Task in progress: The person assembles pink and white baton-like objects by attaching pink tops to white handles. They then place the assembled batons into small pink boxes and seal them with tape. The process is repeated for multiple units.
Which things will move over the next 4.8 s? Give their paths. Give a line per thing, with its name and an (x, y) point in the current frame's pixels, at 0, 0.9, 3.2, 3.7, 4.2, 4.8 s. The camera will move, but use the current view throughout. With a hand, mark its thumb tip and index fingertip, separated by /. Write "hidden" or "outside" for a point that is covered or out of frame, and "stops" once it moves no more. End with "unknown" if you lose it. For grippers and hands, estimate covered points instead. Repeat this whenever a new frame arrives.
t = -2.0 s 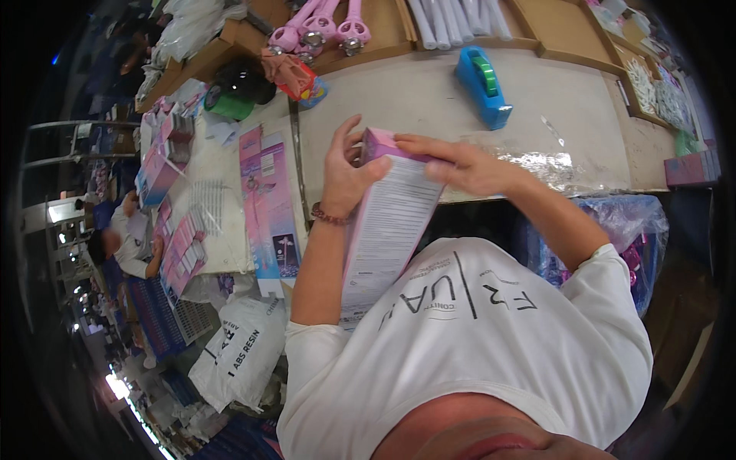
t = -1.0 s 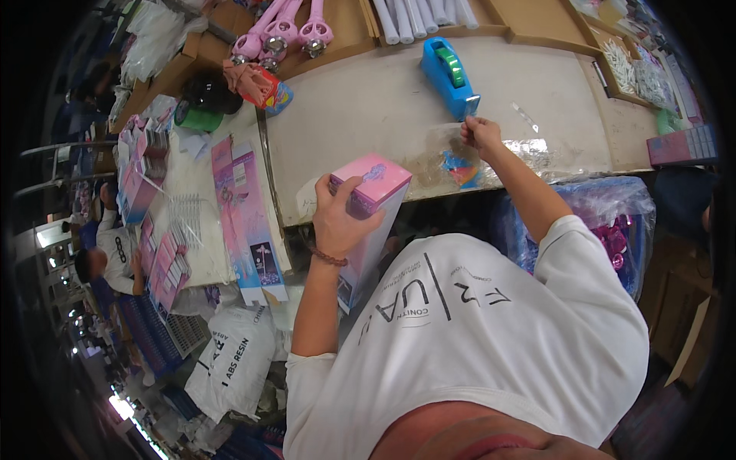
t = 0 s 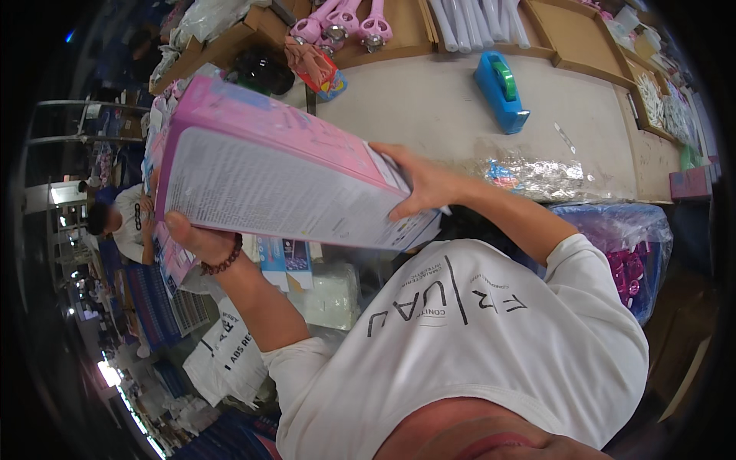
pink printed carton: (293, 172) (306, 147) (488, 122) (473, 153) (483, 155) (524, 160)
pink wand with silver tip: (343, 17) (343, 17) hidden (584, 218) (532, 188) (505, 174)
left hand: (166, 217)/(168, 165) (353, 191)/(331, 167) (490, 159)/(443, 67) (487, 223)/(462, 147) (484, 238)/(462, 161) (517, 228)/(479, 130)
right hand: (396, 217)/(374, 145) (365, 15)/(389, 4) unknown

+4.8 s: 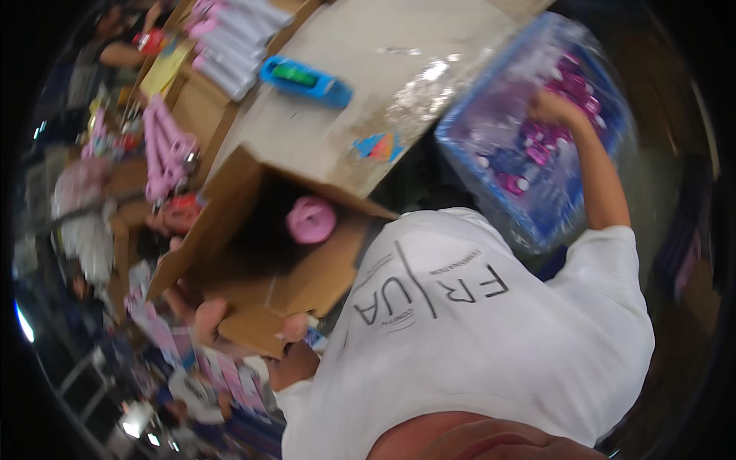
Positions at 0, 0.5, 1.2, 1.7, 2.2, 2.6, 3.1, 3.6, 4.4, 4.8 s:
pink printed carton: (270, 247) (315, 230) (330, 262) (365, 203) (406, 136) (361, 191) (308, 283) (266, 313) (245, 347) (208, 336)
pink wand with silver tip: (311, 220) (342, 201) hidden hidden (394, 148) (367, 187) hidden hidden hidden (228, 300)
magenta bottle with white cap: hidden hidden hidden hidden hidden (543, 112) (473, 174) hidden hidden (203, 324)
left hand: (308, 317)/(211, 297) (382, 293)/(273, 278) (414, 277)/(340, 256) (459, 250)/(425, 218) (428, 192)/(370, 151) (417, 236)/(347, 212) (389, 298)/(302, 292) (375, 328)/(293, 344) (309, 372)/(240, 366) (243, 385)/(197, 356)
right hand: (529, 114)/(531, 109) (495, 153)/(489, 138) (427, 243)/(379, 217) (456, 212)/(423, 195) (541, 92)/(538, 103) (549, 104)/(542, 107) (538, 222)/(497, 98) (365, 281)/(337, 260) (256, 424)/(185, 329) (217, 17)/(221, 13)

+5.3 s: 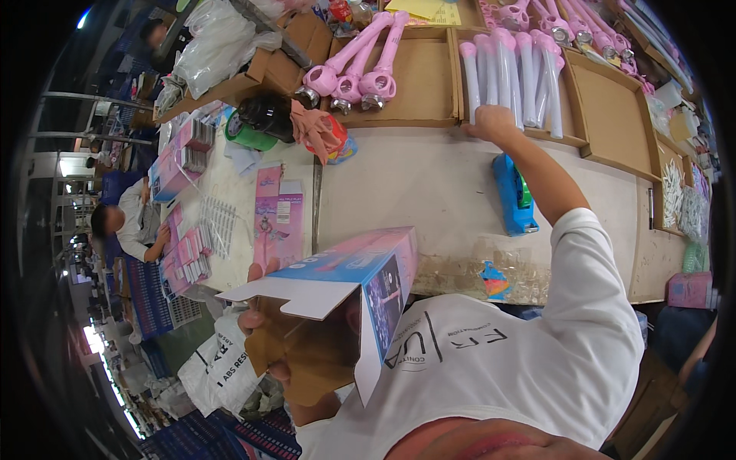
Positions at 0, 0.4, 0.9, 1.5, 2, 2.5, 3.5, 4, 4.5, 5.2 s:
pink printed carton: (333, 310) (320, 315) (321, 362) (322, 378) (335, 386) (322, 368) (403, 320) (439, 339) (638, 315) (655, 190)
pink wand with silver tip: (358, 333) (354, 321) (343, 358) (345, 374) (357, 385) (384, 365) (433, 324) (467, 330) hidden hidden
white tube with pink cap: (488, 75) (481, 73) (504, 236) (487, 378) (300, 458) (335, 423) (401, 342) (451, 355) hidden hidden
magenta bottle with white cap: (328, 326) (327, 313) (312, 348) (315, 364) (324, 373) (349, 363) (394, 340) (440, 359) hidden hidden
left hand: (284, 379)/(255, 315) (283, 378)/(256, 317) (326, 383)/(290, 344) (334, 388)/(298, 355) (344, 395)/(309, 366) (350, 379)/(311, 345) (413, 389)/(361, 387) (456, 415)/(427, 446) (445, 342)/(435, 311) (369, 277)/(352, 259)
right hand: (467, 127)/(484, 121) (487, 92)/(485, 102) (628, 206)/(642, 138) unknown

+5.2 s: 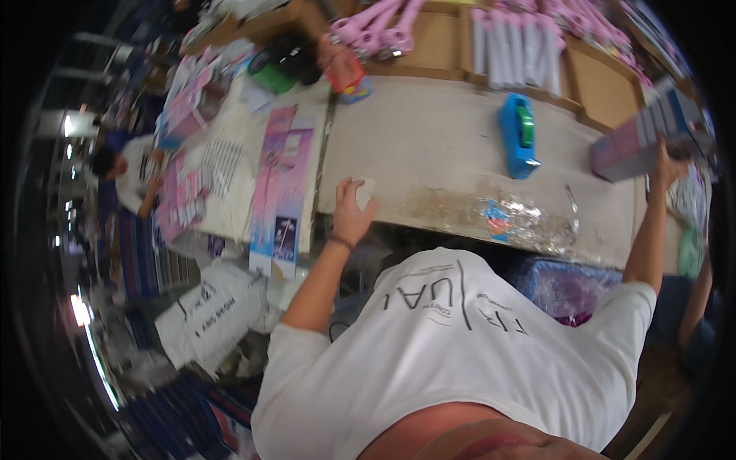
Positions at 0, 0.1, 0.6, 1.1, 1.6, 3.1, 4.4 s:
pink printed carton: (646, 140) (648, 140) (682, 243) stops
pink printed carton: (282, 195) (282, 195) (285, 196) (281, 209) (389, 202) (367, 226) (411, 225)
left hand: (372, 201)/(358, 182) (347, 198)/(324, 179) (316, 241)/(303, 212) (248, 258)/(249, 240) (366, 237)/(370, 210) (404, 168)/(396, 109) (412, 226)/(414, 172)
right hand: (655, 128)/(681, 139) (649, 138)/(675, 145) (504, 226)/(506, 213) (434, 220)/(431, 204) (432, 174)/(439, 161) (446, 171)/(439, 146) (531, 154)/(530, 156)

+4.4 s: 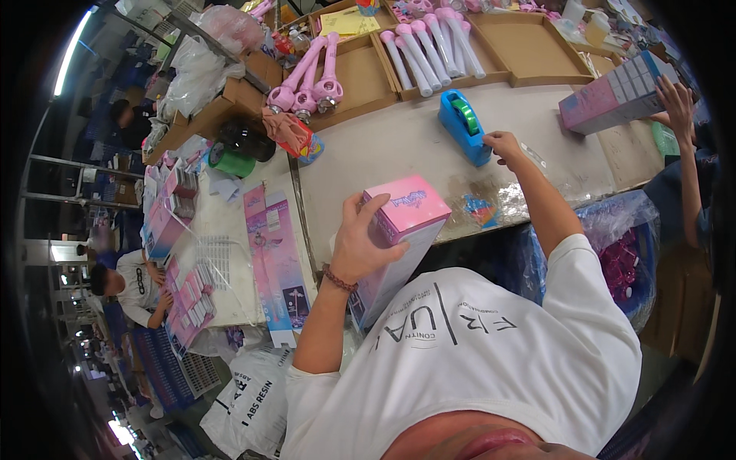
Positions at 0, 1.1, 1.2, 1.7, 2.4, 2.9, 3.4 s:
pink printed carton: (397, 242) (404, 240) (398, 244) (322, 250) (335, 185) (312, 315) (306, 302)
pink wand with silver tip: (329, 75) (329, 75) (329, 75) (329, 75) (329, 75) (329, 76) (346, 55)
left hand: (401, 246)/(384, 198) (426, 255)/(411, 227) (422, 259)/(405, 231) (295, 273)/(253, 245) (342, 267)/(297, 232) (361, 279)/(345, 268) (358, 283)/(348, 273)
right hand: (483, 138)/(484, 140) (428, 221)/(443, 233) (426, 225)/(441, 239) (379, 264)/(382, 225) (322, 234)/(290, 225) (320, 92)/(347, 88) (339, 78)/(352, 72)

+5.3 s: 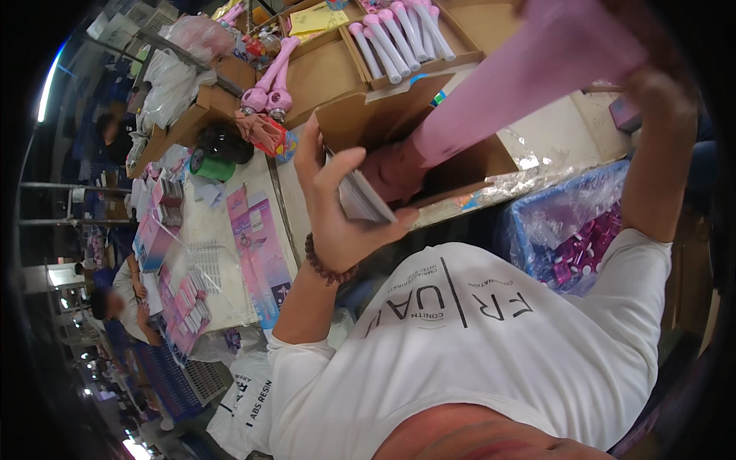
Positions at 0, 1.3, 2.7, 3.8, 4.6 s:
pink printed carton: (408, 155) (436, 172) (517, 229) (535, 180) (445, 217)
pink wand with silver tip: (495, 98) (450, 184) hidden (515, 182) hidden
left hand: (416, 210)/(354, 150) (437, 234)/(364, 157) (515, 276)/(513, 232) (530, 229)/(526, 170) (468, 282)/(441, 222)
right hand: (637, 58)/(599, 17) (594, 172)/(591, 171) (494, 244)/(498, 232) (574, 224)/(591, 222) (474, 250)/(460, 220)

